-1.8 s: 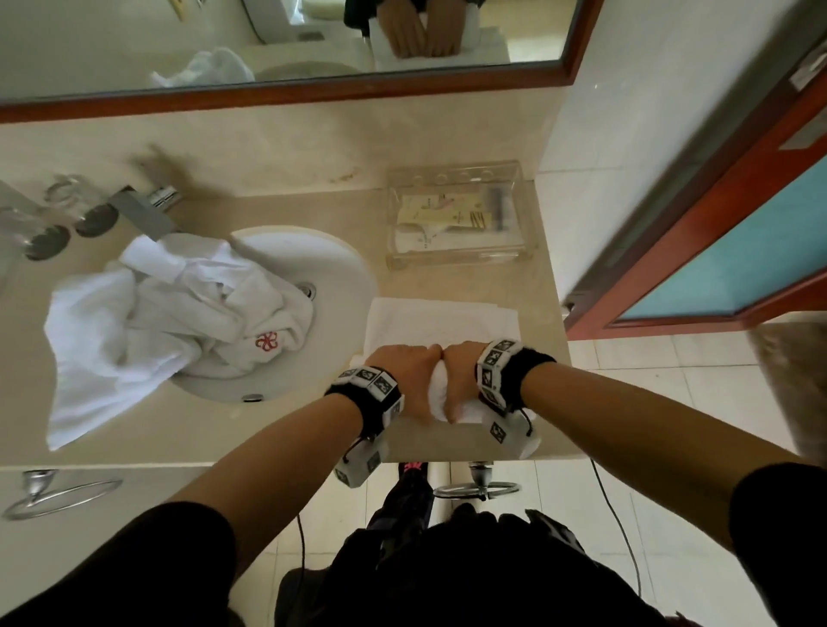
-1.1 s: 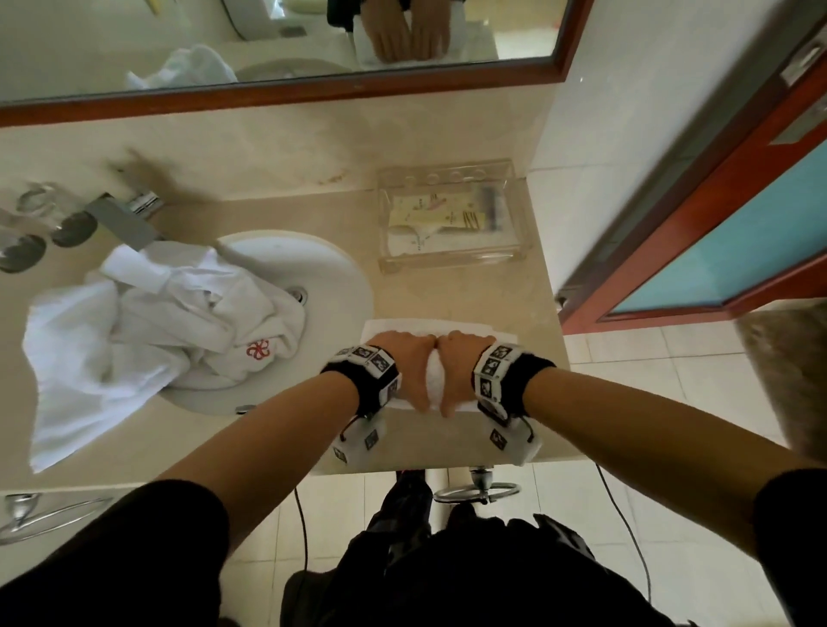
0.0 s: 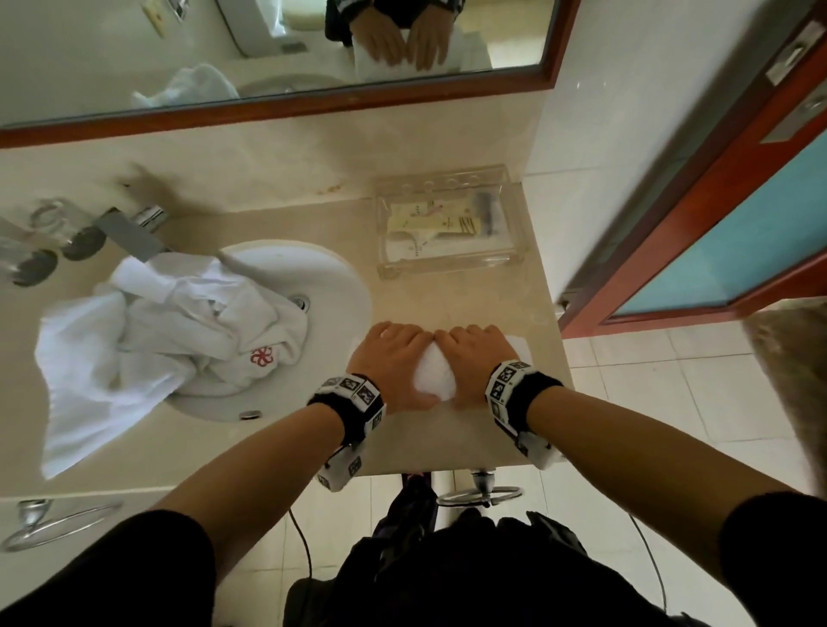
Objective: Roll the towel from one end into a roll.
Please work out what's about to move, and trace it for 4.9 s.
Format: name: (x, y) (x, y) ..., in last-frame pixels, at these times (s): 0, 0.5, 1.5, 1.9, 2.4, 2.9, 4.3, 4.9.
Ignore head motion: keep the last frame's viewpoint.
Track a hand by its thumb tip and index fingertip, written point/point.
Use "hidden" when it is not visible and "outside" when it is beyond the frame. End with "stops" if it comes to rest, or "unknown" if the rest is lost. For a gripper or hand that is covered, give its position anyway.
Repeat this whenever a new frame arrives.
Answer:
white textured towel: (435, 367) (433, 366) (411, 288) (430, 258) (487, 227) (495, 222) stops
left hand: (439, 402)/(428, 346) (428, 370)/(431, 388) (391, 231)/(426, 238) (392, 185)/(436, 208) (475, 133)/(486, 170) (488, 147)/(463, 157) (512, 172)/(501, 141) (517, 172)/(502, 143)
right hand: (439, 401)/(436, 336) (443, 406)/(438, 340) (416, 318)/(413, 301) (420, 277)/(426, 283) (477, 232)/(483, 233) (480, 207)/(492, 214) (463, 226)/(525, 172) (465, 222)/(526, 171)

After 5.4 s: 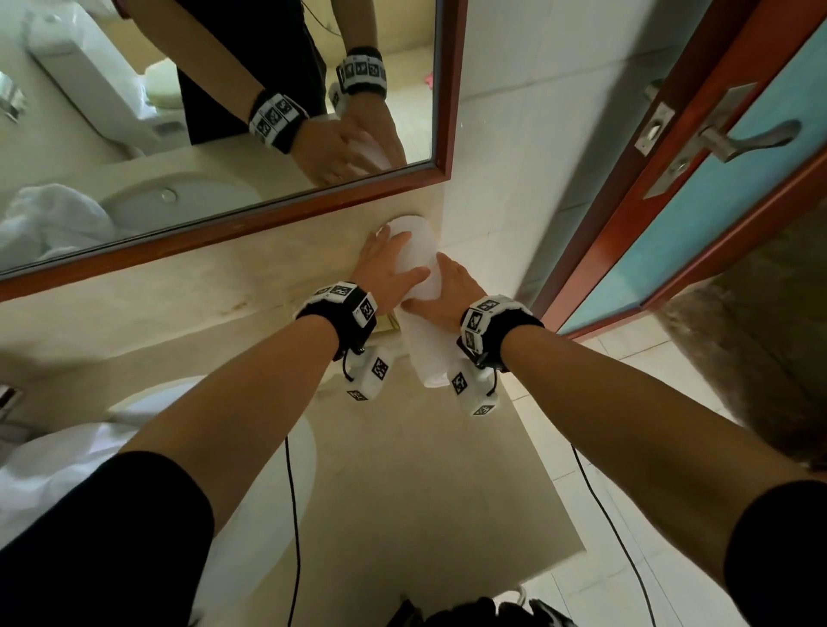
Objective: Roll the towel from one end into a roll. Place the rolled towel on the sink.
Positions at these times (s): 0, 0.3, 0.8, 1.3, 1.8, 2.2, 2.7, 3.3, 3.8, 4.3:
white textured towel: (423, 297) (421, 295) (431, 344) stops
white towel with purple flower: (45, 476) (45, 476) (45, 476) (45, 476) (45, 476) outside outside outside (54, 504) (175, 440)
left hand: (422, 268)/(403, 232) (422, 282)/(392, 249) (366, 329)/(346, 295) (120, 597)/(95, 575) outside outside outside outside outside (19, 469)/outside
right hand: (400, 300)/(440, 255) (398, 300)/(434, 254) (364, 348)/(379, 298) (178, 528)/(179, 473) (41, 582)/(59, 561) outside outside outside (148, 449)/(161, 395) (256, 307)/(289, 322)

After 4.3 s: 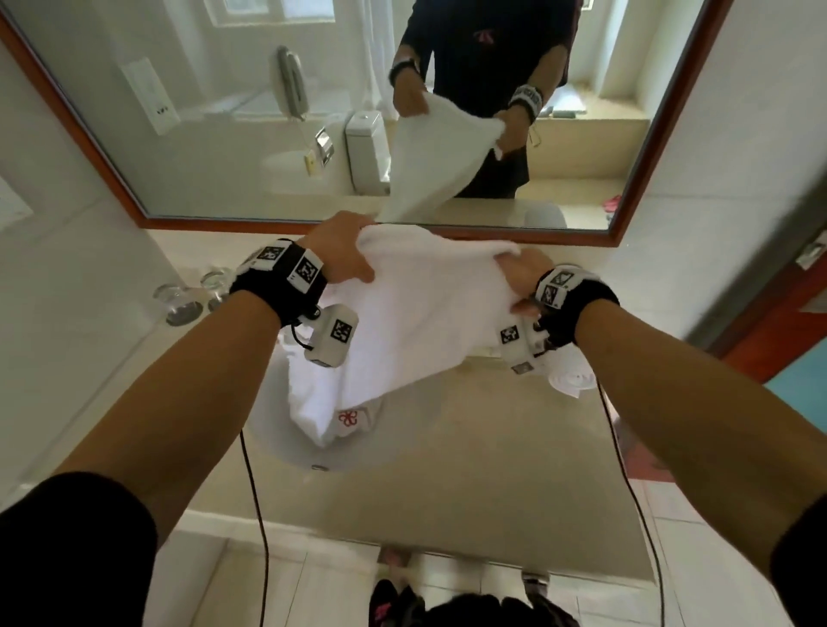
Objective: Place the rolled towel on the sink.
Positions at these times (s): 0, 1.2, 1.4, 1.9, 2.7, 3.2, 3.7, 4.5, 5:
white towel with purple flower: (407, 317) (460, 136) (481, 101) (488, 186) (459, 386) (459, 444) (467, 452) (495, 439) (502, 445)
left hand: (376, 276)/(376, 243) outside outside (415, 66)/(401, 80) (357, 443)/(346, 427) (327, 584)/(328, 568) (371, 573)/(386, 572) (450, 602)/(451, 605) (497, 584)/(490, 576)
right hand: (491, 253)/(498, 273) outside outside (623, 73)/(597, 93) (548, 479)/(557, 444) outside/(567, 584) (434, 620)/(445, 582) (547, 615)/(555, 617) outside

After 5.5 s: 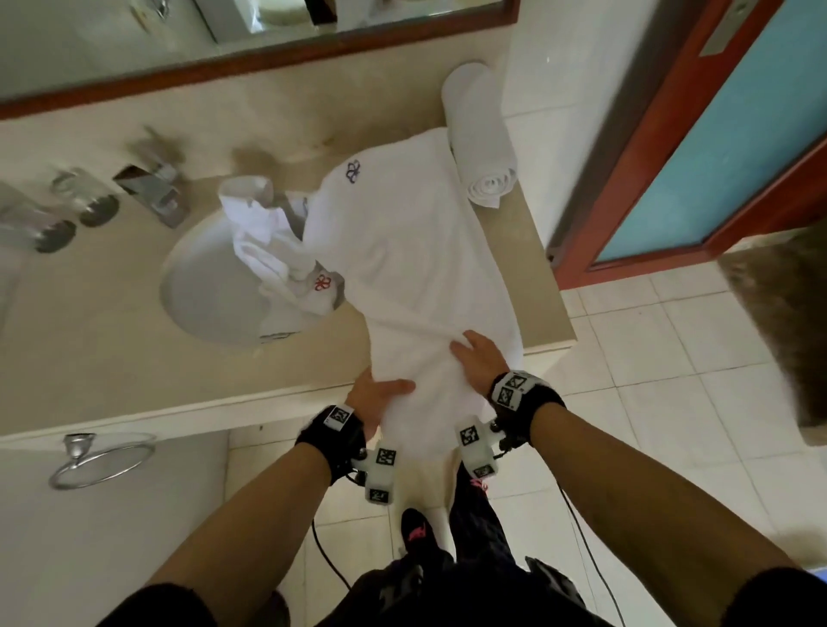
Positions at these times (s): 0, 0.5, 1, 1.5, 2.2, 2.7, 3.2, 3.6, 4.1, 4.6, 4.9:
white towel with purple flower: (420, 278) (422, 276) (398, 268) (401, 271) (393, 288) (402, 292) (398, 292) (398, 292) (398, 292) (408, 288) (376, 255)
left hand: (418, 388)/(410, 369) (438, 431)/(415, 387) (408, 401)/(375, 391) (367, 411)/(357, 408) (323, 435)/(318, 425) (336, 448)/(328, 449) (373, 482)/(352, 452) (354, 390)/(349, 380) (314, 269)/(311, 266) (303, 247)/(304, 238) (309, 178)/(300, 132)
right hand: (451, 342)/(457, 339) (454, 335)/(442, 350) (377, 293)/(347, 314) (331, 361)/(331, 341) (365, 358)/(360, 352) (413, 355)/(404, 337) (451, 416)/(454, 408) (411, 342)/(411, 338) (343, 253)/(343, 247) (321, 226)/(328, 230) (281, 121)/(291, 155)

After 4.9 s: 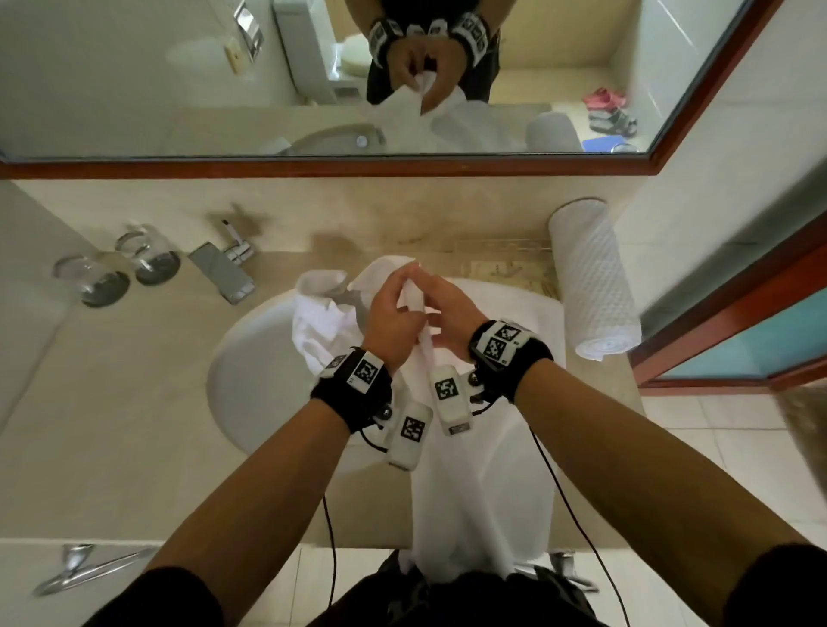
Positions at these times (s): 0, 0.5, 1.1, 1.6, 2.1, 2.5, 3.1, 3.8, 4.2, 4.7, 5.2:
white towel with purple flower: (472, 414) (489, 422) (487, 429) (477, 418) (482, 375) (480, 392) (468, 367) (479, 400) (473, 396) (478, 399) (481, 400)
left hand: (417, 322)/(415, 267) (462, 330)/(451, 270) (449, 322)/(447, 300) (432, 273)/(449, 279) (408, 197)/(407, 212) (416, 224)/(418, 234) (408, 215)/(399, 193) (444, 328)/(443, 339) (438, 329)/(438, 336) (443, 328)/(437, 330) (438, 304)/(436, 313)
right hand: (404, 265)/(399, 288) (531, 300)/(518, 313) (540, 344)/(555, 354) (512, 343)/(516, 351) (531, 266)/(533, 268) (506, 264)/(513, 286) (537, 266)/(521, 234) (489, 370)/(505, 377) (501, 388)/(507, 398) (524, 392)/(534, 409) (517, 343)/(528, 338)

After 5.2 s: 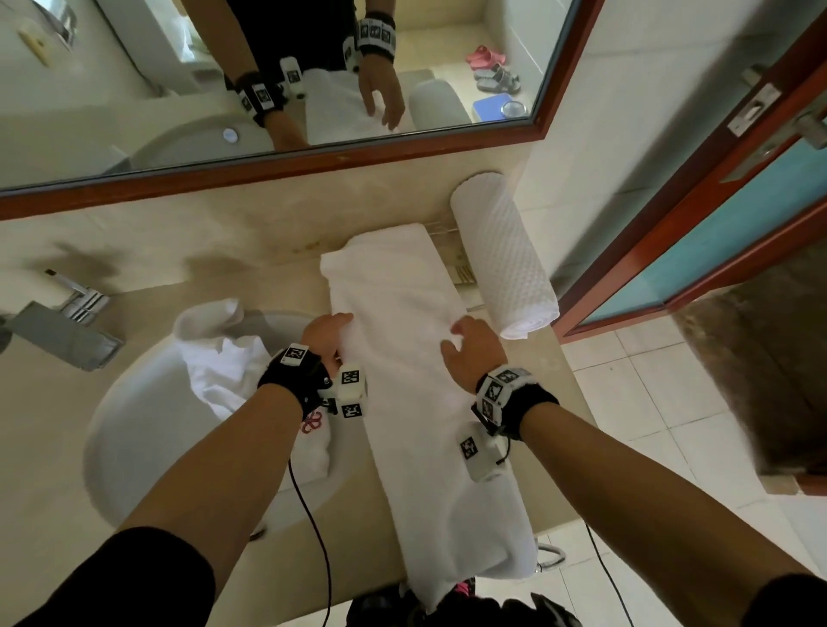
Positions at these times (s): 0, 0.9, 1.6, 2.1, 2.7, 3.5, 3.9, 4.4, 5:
white towel with purple flower: (420, 401) (411, 379) (409, 378) (410, 381) (410, 378) (406, 391) (412, 397) (414, 404) (421, 420)
left hand: (352, 314)/(353, 322) (343, 269)/(339, 276) (324, 281)/(334, 277) (311, 276)/(316, 275) (314, 245)/(317, 260) (334, 285)/(314, 280) (337, 303)/(300, 300) (371, 406)/(349, 401) (425, 531)/(412, 518)
right hand: (442, 341)/(453, 331) (426, 238)/(427, 236) (403, 246)/(401, 246) (413, 247)/(420, 252) (410, 248)/(412, 251) (400, 267)/(417, 235) (418, 315)/(414, 297) (459, 411)/(446, 388) (458, 438)/(461, 399)

